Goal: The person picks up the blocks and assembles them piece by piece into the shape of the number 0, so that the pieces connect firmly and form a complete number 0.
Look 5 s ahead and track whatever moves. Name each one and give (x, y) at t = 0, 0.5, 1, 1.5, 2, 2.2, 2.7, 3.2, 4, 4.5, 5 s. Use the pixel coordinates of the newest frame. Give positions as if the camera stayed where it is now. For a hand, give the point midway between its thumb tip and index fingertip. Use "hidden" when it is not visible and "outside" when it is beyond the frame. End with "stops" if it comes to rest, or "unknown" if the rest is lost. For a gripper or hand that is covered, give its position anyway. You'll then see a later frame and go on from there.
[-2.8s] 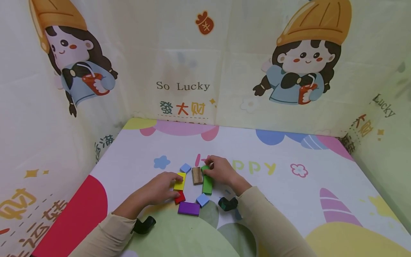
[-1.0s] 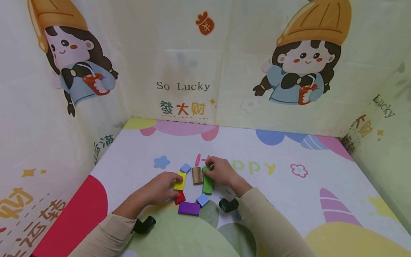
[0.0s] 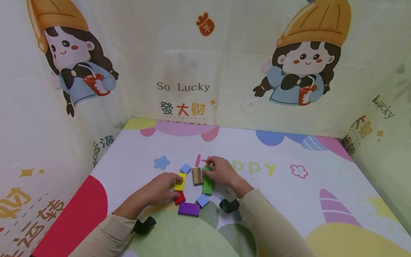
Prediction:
brown wooden rectangular block: (197, 176) (198, 176) (197, 176) (196, 173) (201, 167) (203, 165) (203, 162) (202, 160) stops
right hand: (203, 170) (195, 176) (195, 177) (194, 174) (199, 168) (200, 166) (201, 163) (199, 161) (198, 160) (200, 160) (203, 158)

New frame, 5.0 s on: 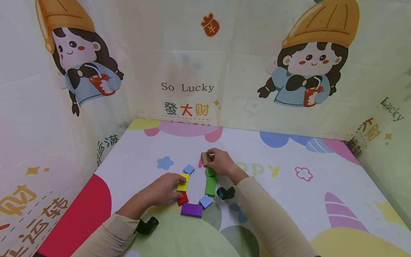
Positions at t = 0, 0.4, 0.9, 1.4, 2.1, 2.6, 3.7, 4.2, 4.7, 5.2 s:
brown wooden rectangular block: (206, 158) (206, 158) (205, 159) (204, 160) (204, 159) (203, 161) (200, 164) (199, 164) (199, 164) hidden
right hand: (206, 159) (204, 158) (205, 160) (205, 160) (205, 160) (204, 160) (201, 163) stops

